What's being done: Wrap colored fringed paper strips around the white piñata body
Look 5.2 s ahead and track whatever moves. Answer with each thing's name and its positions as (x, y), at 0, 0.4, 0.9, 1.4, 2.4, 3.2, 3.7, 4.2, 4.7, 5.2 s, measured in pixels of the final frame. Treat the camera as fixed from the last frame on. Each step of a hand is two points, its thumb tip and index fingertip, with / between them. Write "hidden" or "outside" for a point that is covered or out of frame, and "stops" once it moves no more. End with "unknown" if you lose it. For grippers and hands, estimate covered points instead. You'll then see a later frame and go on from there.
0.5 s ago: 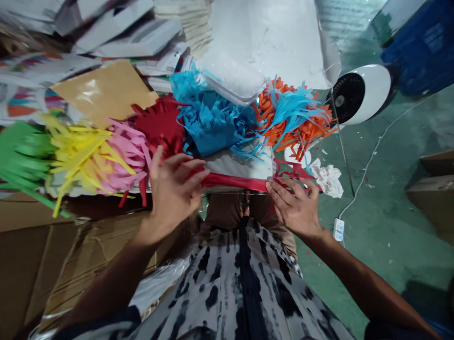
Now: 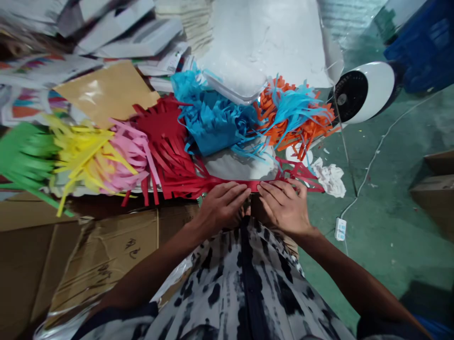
red fringed paper strip: (253, 186) (252, 187) (252, 187) (247, 187) (252, 191) (254, 187) (254, 186) (250, 193) (252, 203) (250, 208)
left hand: (241, 202)/(252, 192) (239, 191)/(237, 192) (238, 184)/(236, 183) (226, 192)/(235, 187) (243, 189)/(236, 187) (240, 185)/(232, 186) (234, 183)/(247, 182) (243, 201)/(249, 194) (248, 213)/(255, 207) (254, 216)/(251, 211)
right hand: (262, 197)/(257, 189) (269, 192)/(268, 192) (268, 184)/(271, 184) (269, 196)/(262, 190) (265, 193)/(265, 194) (271, 186)/(271, 189) (270, 189)/(260, 187) (254, 198)/(250, 193) (260, 205)/(249, 199) (263, 208)/(249, 202)

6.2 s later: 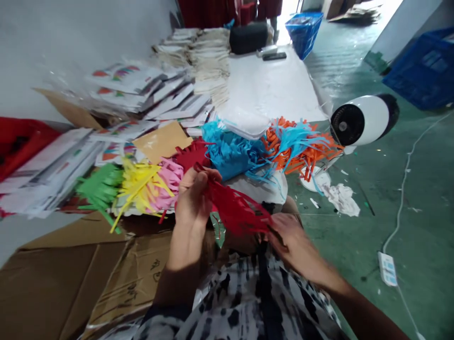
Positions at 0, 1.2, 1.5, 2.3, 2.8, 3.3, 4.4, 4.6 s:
red fringed paper strip: (236, 209) (239, 194) (234, 208) (197, 224) (209, 232) (218, 229) (229, 229) (235, 229)
left hand: (213, 175)/(210, 184) (249, 210)/(245, 201) (244, 219)/(244, 220) (224, 213)/(225, 214) (234, 221)/(233, 222) (241, 219)/(242, 217) (247, 221)/(247, 223) (249, 220)/(249, 221)
right hand: (268, 229)/(260, 223) (251, 131)/(251, 129) (253, 133)/(252, 130) (228, 179)/(229, 180) (235, 217)/(231, 216) (246, 210)/(246, 214) (252, 217)/(250, 219) (251, 219)/(249, 216)

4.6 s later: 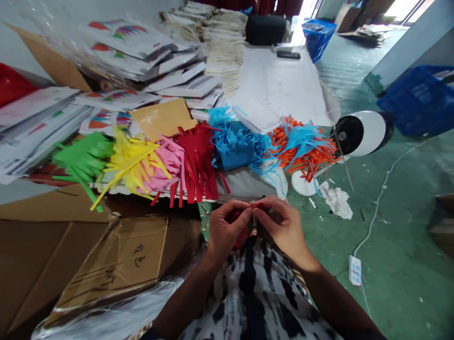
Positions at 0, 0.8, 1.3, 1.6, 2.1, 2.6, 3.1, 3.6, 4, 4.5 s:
red fringed paper strip: (247, 215) (273, 194) (280, 135) stops
red fringed paper strip: (196, 155) (196, 155) (196, 155) (196, 155) (199, 156) (200, 156) (197, 156) (187, 156) (188, 158) (188, 160)
left hand: (253, 210)/(251, 212) (268, 204)/(269, 211) (198, 155)/(200, 155) (197, 143)/(195, 135) (195, 140)/(196, 137) (192, 140)/(194, 137) (190, 132)/(190, 134) (183, 124)/(182, 126) (181, 125)/(181, 133) (170, 127)/(170, 131)
right hand: (256, 210)/(253, 207) (297, 168)/(286, 173) (277, 154)/(274, 145) (280, 156)/(275, 146) (271, 161)/(266, 155) (266, 162)/(263, 163) (247, 169)/(240, 169) (220, 153)/(213, 156) (199, 133)/(203, 135) (198, 137)/(207, 146)

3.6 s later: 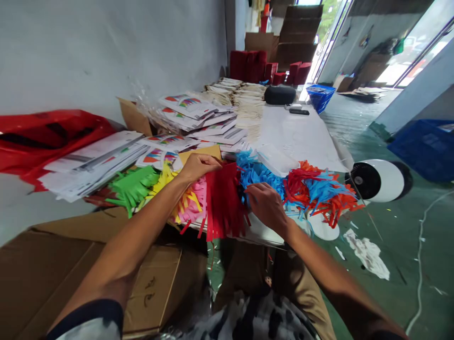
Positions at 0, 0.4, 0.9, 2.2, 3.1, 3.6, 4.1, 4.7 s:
red fringed paper strip: (224, 194) (224, 196) (223, 197) (225, 196) (222, 198) (207, 176) (235, 215) (307, 314)
left hand: (223, 167)/(220, 168) (222, 168)/(219, 173) (212, 168)/(209, 170) (212, 177)/(209, 176) (210, 174)/(204, 176) (180, 136)/(178, 142) unknown
right hand: (250, 192)/(243, 193) (233, 174)/(235, 175) (234, 178)/(237, 184) (275, 191)/(278, 197) (237, 172)/(245, 185) (238, 175)/(242, 184) (284, 189)/(301, 133) (322, 302)/(327, 298)

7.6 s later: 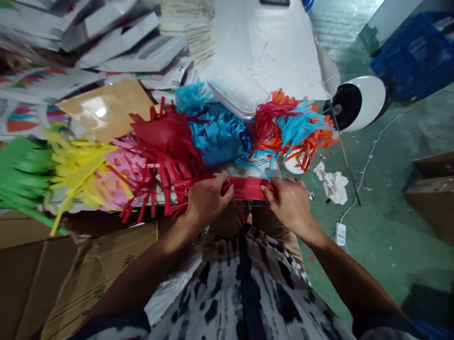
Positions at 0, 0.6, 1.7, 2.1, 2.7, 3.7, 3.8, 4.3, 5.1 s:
red fringed paper strip: (248, 188) (262, 189) (254, 191) (256, 198) (251, 194) (255, 194) (256, 194) (255, 196) (254, 198)
left hand: (230, 185)/(225, 186) (245, 205)/(259, 202) (249, 215)/(259, 202) (248, 214)/(254, 204) (235, 191)/(227, 196) (236, 208)/(245, 200) (230, 205)/(238, 198) (246, 214)/(255, 204) (239, 194)/(230, 195)
right hand: (265, 187)/(270, 192) (325, 185)/(317, 173) (294, 205)/(289, 200) (267, 212)/(258, 205) (270, 192)/(275, 195) (281, 205)/(272, 196) (290, 206)/(281, 197) (264, 211)/(255, 202) (269, 198)/(272, 200)

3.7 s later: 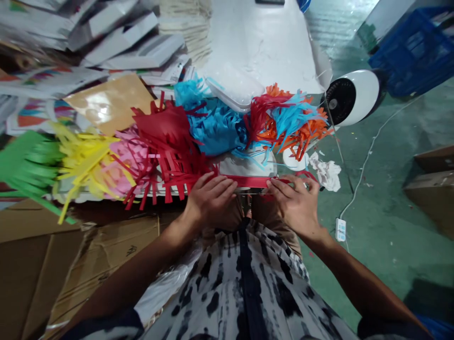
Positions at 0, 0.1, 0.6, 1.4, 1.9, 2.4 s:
left hand: (233, 196)/(241, 188) (227, 193)/(234, 187) (242, 202)/(251, 192) (235, 183)/(227, 185) (235, 193)/(244, 186) (248, 194)/(252, 192)
right hand: (275, 193)/(267, 185) (284, 193)/(275, 185) (260, 198)/(251, 190) (264, 186)/(268, 188) (269, 195)/(262, 186) (271, 193)/(266, 185)

